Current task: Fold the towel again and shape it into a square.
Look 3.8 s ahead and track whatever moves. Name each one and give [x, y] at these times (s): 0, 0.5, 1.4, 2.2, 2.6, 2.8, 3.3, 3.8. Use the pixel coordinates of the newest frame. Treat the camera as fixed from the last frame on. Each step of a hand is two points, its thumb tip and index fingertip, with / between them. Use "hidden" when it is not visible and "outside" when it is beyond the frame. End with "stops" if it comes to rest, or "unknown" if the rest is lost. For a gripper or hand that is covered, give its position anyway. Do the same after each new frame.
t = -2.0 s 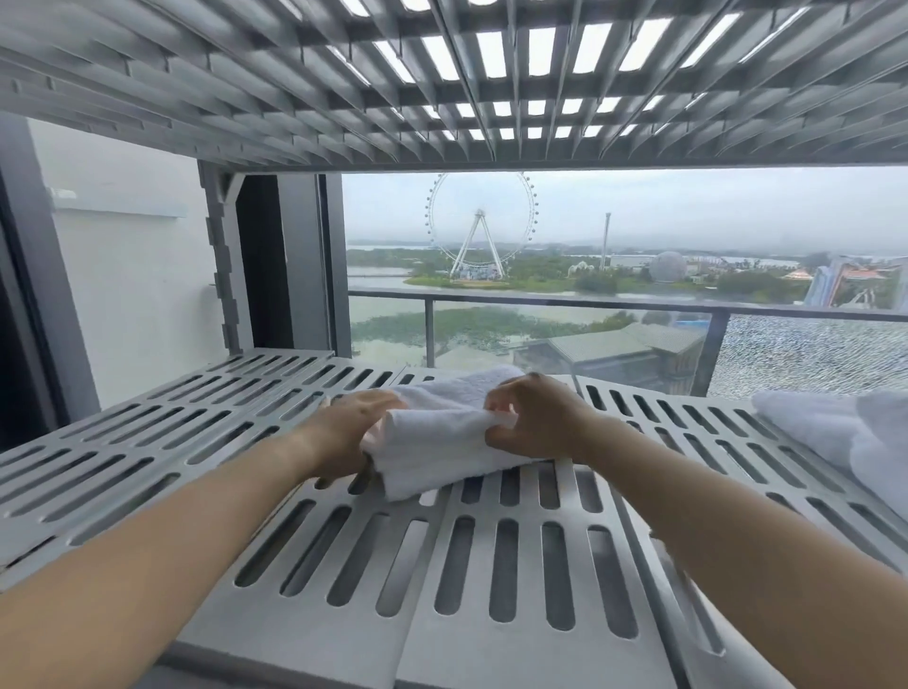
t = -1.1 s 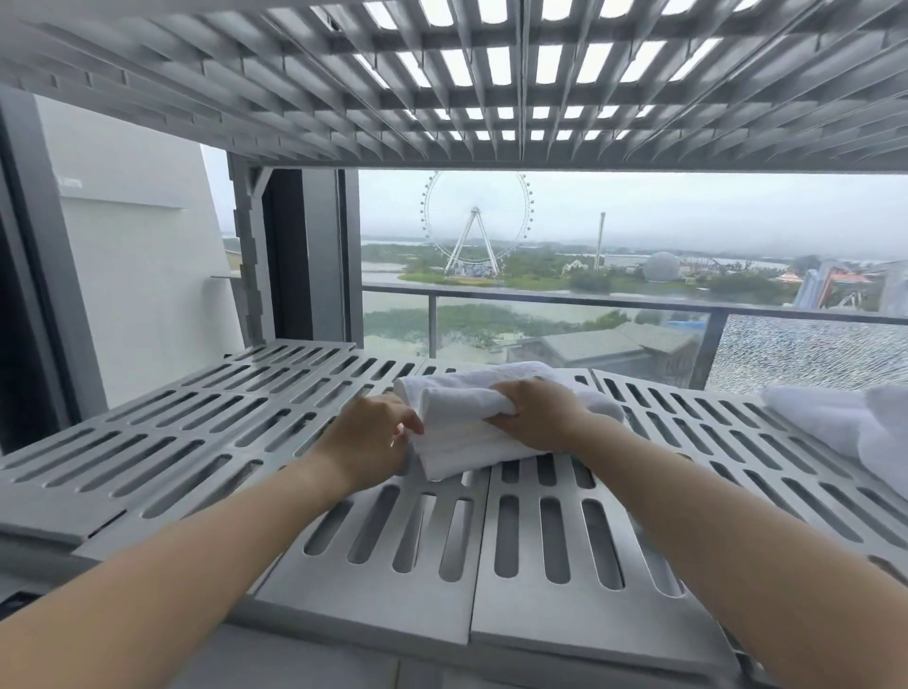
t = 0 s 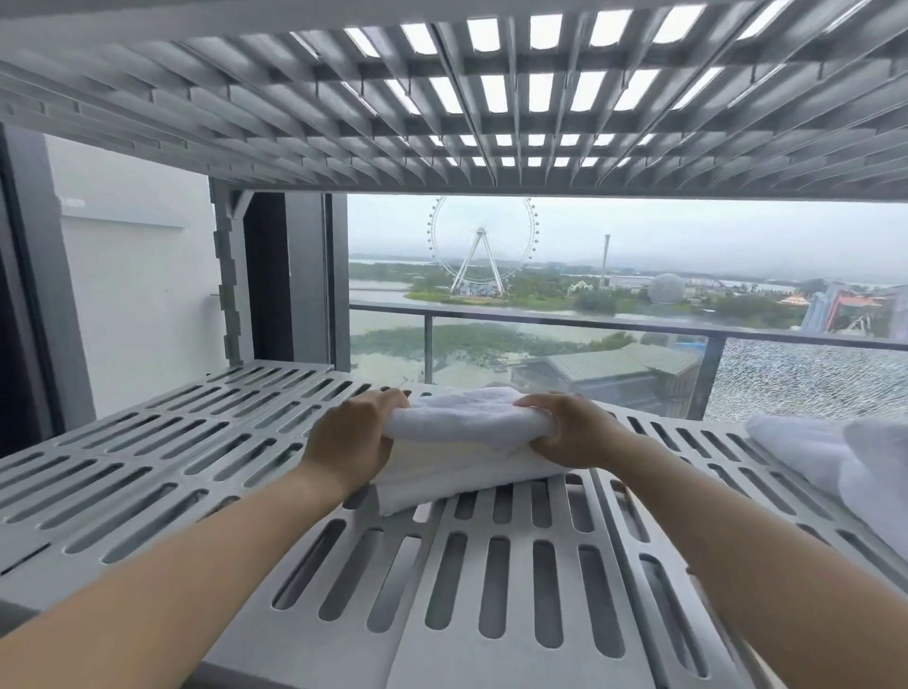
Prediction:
white towel: [468, 443] [422, 444] [422, 445] [427, 446] [429, 447] [435, 446] [419, 445] [402, 453]
left hand: [383, 423]/[402, 408] [355, 447]/[341, 435] [360, 447]/[361, 447] [373, 478]/[369, 452] [351, 485]/[364, 478] [367, 464]/[404, 462] [368, 441]/[403, 419] [375, 493]/[379, 477]
right hand: [535, 439]/[512, 406] [453, 432]/[454, 425] [437, 414]/[444, 413] [425, 447]/[420, 419] [441, 439]/[418, 417] [435, 447]/[422, 416] [427, 472]/[425, 422] [390, 437]/[399, 421]

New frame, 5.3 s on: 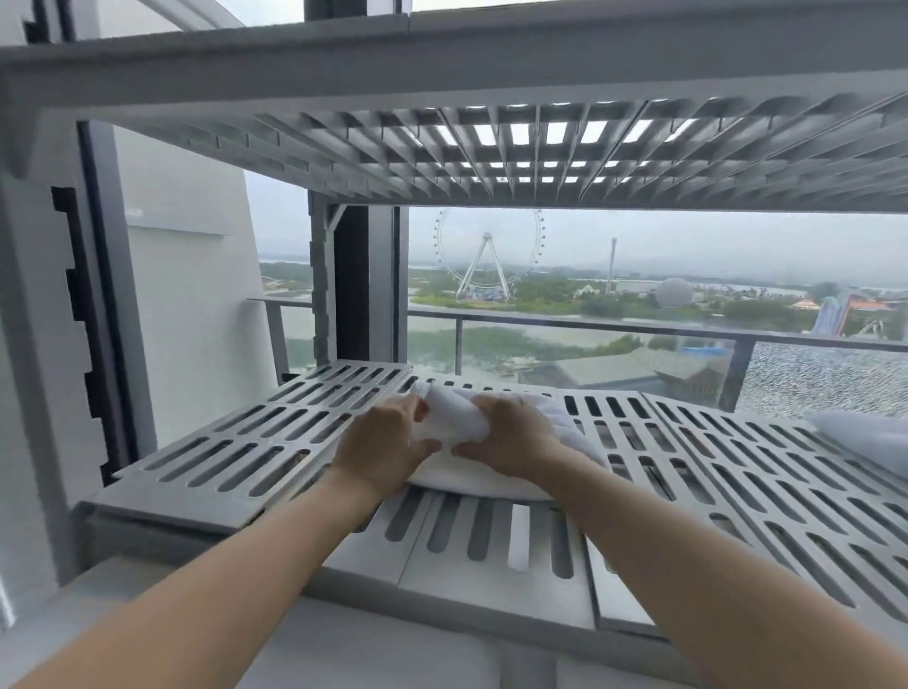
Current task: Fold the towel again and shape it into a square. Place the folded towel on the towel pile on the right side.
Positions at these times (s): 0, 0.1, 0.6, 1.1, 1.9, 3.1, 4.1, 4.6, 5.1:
white towel: [475, 443] [474, 444] [490, 425] [479, 441] [562, 448] [599, 449] [587, 456] [598, 457] [533, 461]
left hand: [440, 433]/[424, 408] [422, 428]/[423, 420] [450, 440]/[422, 407] [432, 420]/[433, 415] [547, 434]/[525, 385] [494, 419]/[509, 404] [519, 489]/[481, 486] [580, 491]/[533, 490] [633, 461]/[621, 428]
right hand: [453, 444]/[466, 412] [461, 454]/[471, 416] [529, 380]/[531, 393] [501, 425]/[505, 420] [620, 362]/[639, 368] [717, 400]/[689, 392] [699, 491]/[710, 467] [722, 480]/[708, 475] [653, 446]/[643, 423]

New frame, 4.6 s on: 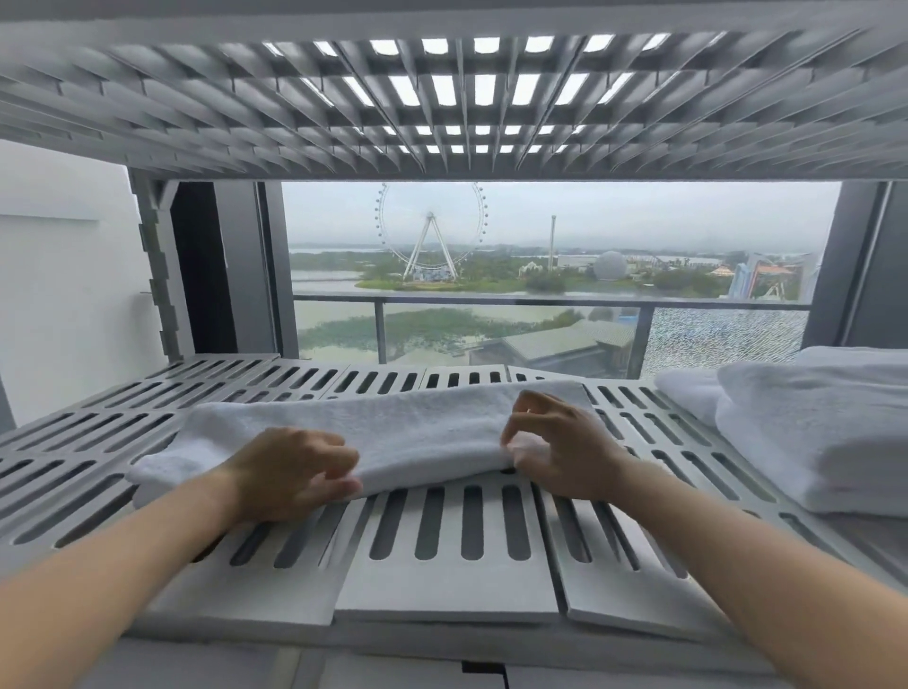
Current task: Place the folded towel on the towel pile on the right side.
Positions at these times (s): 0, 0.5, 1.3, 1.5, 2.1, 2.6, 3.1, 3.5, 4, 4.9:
white towel: [390, 438] [357, 446] [367, 445] [396, 446] [389, 448] [378, 445] [368, 446] [355, 377] [501, 384] [497, 417]
left hand: [361, 475]/[328, 479] [459, 435]/[456, 403] [439, 422]/[433, 397] [375, 428]/[378, 400] [313, 437]/[305, 398] [207, 512]/[253, 457] [173, 447]/[182, 402] [312, 401]/[292, 344] [427, 410]/[464, 359] [414, 427]/[479, 392]
right hand: [509, 448]/[504, 444] [476, 419]/[481, 396] [440, 408]/[438, 392] [387, 427]/[391, 405] [395, 422]/[399, 404] [291, 459]/[295, 439] [203, 441]/[218, 448] [351, 306]/[344, 326] [558, 348]/[545, 343] [563, 413]/[576, 393]

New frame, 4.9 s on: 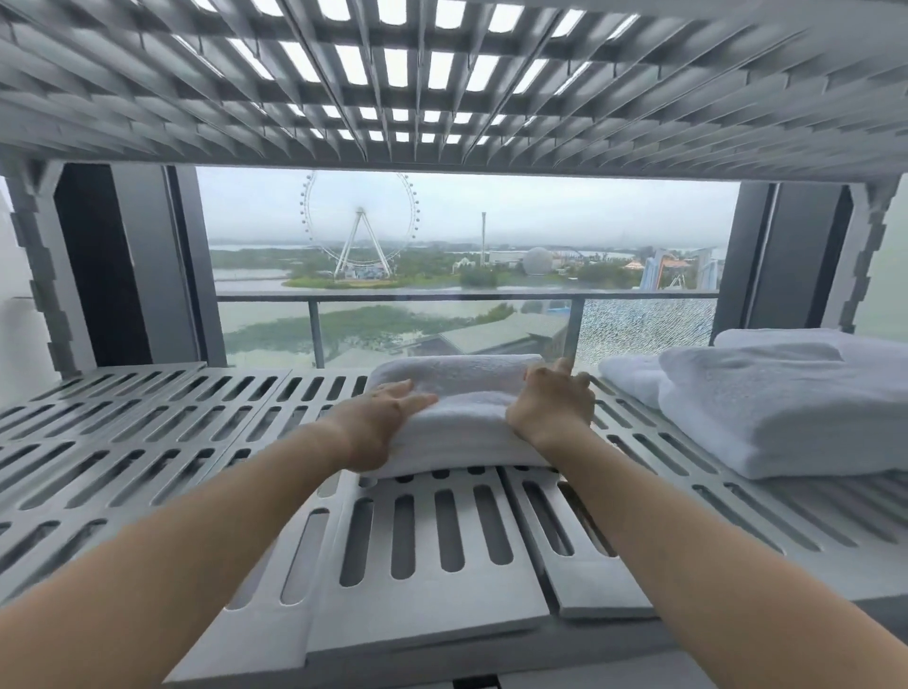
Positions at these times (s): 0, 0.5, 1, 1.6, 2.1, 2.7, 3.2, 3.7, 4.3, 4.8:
white towel: [461, 415] [456, 428] [455, 425] [474, 417] [484, 419] [477, 415] [464, 418] [434, 412] [438, 422] [449, 424]
left hand: [374, 433]/[440, 390] [439, 390]/[434, 370] [432, 386]/[424, 365] [462, 421]/[454, 395] [515, 376]/[490, 393] [526, 357]/[507, 375] [520, 426]/[509, 391] [375, 406]/[376, 370] [353, 443]/[405, 389] [460, 399]/[466, 394]
right hand: [527, 406]/[536, 386] [462, 383]/[464, 370] [512, 373]/[495, 369] [563, 375]/[517, 370] [575, 419]/[571, 406] [566, 384]/[550, 389] [546, 417]/[535, 379] [500, 427]/[477, 381] [520, 427]/[473, 391] [522, 389]/[506, 382]

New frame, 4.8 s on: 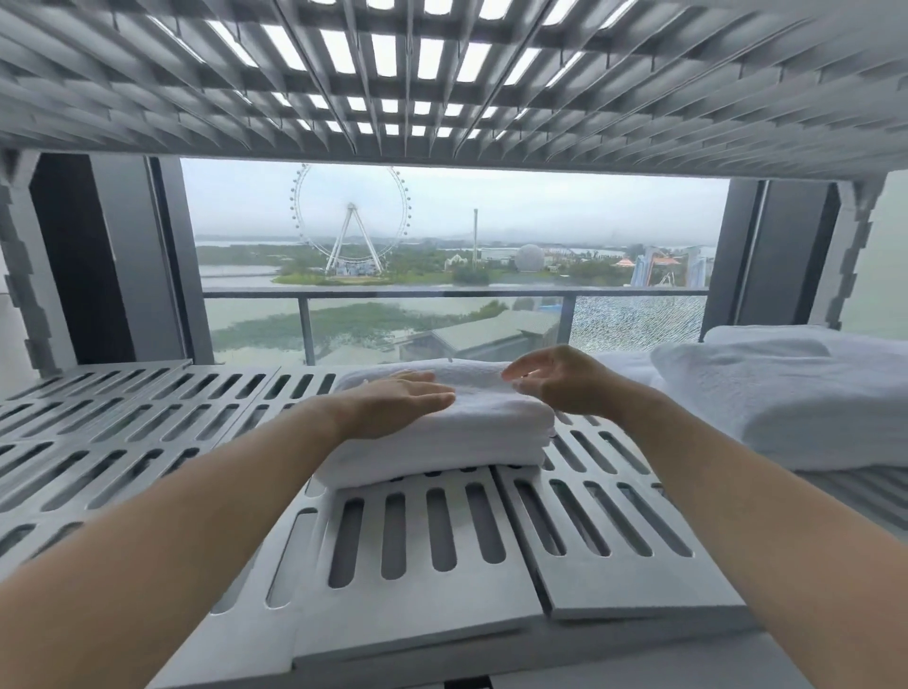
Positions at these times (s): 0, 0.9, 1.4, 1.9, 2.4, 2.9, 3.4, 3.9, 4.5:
white towel: [440, 422] [431, 435] [435, 426] [425, 414] [456, 413] [622, 353] [688, 280] [741, 265] [743, 297]
left hand: [451, 396]/[457, 391] [431, 394]/[439, 381] [412, 397]/[423, 389] [380, 448]/[409, 412] [411, 443]/[444, 385] [575, 365]/[614, 314] [643, 287]/[681, 249] [711, 262]/[736, 226] [719, 292]/[736, 265]
right hand: [513, 386]/[498, 379] [438, 394]/[433, 374] [459, 372]/[458, 376] [455, 463]/[443, 387] [500, 437]/[481, 393] [668, 369]/[639, 326] [726, 296]/[707, 258] [768, 268]/[747, 234] [762, 311]/[752, 277]

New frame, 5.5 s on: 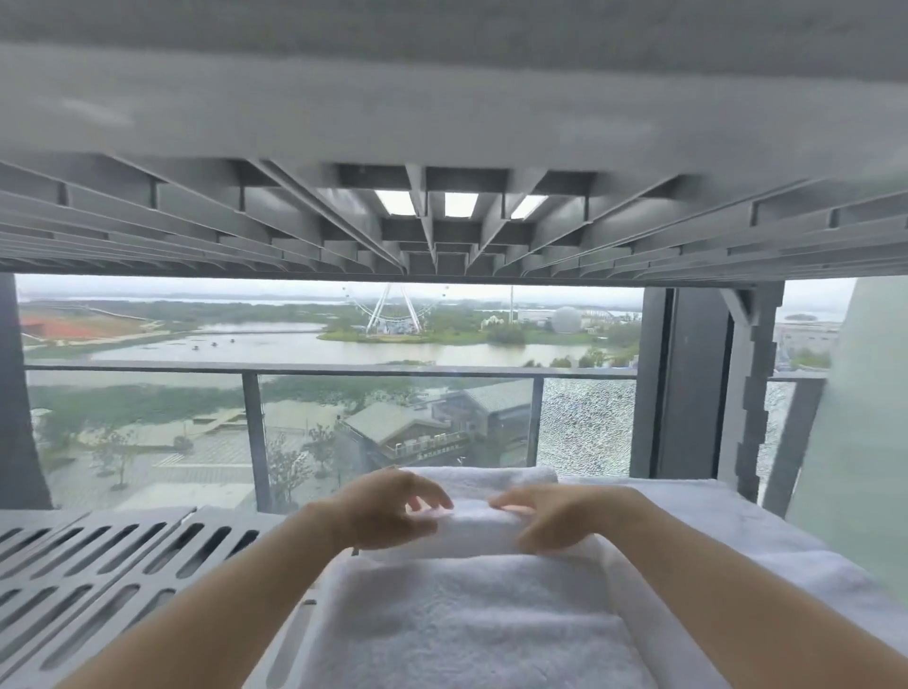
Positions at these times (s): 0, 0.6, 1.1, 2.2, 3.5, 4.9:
white towel: [468, 509] [468, 515] [466, 515] [462, 511] [487, 530] [487, 530]
left hand: [436, 519]/[455, 504] [441, 512]/[459, 485] [448, 504]/[452, 483] [429, 563]/[448, 508] outside/[509, 648] outside/[511, 675]
right hand: [520, 540]/[491, 502] [457, 506]/[457, 480] [484, 496]/[489, 477] [457, 566]/[445, 490] outside/[478, 636] outside

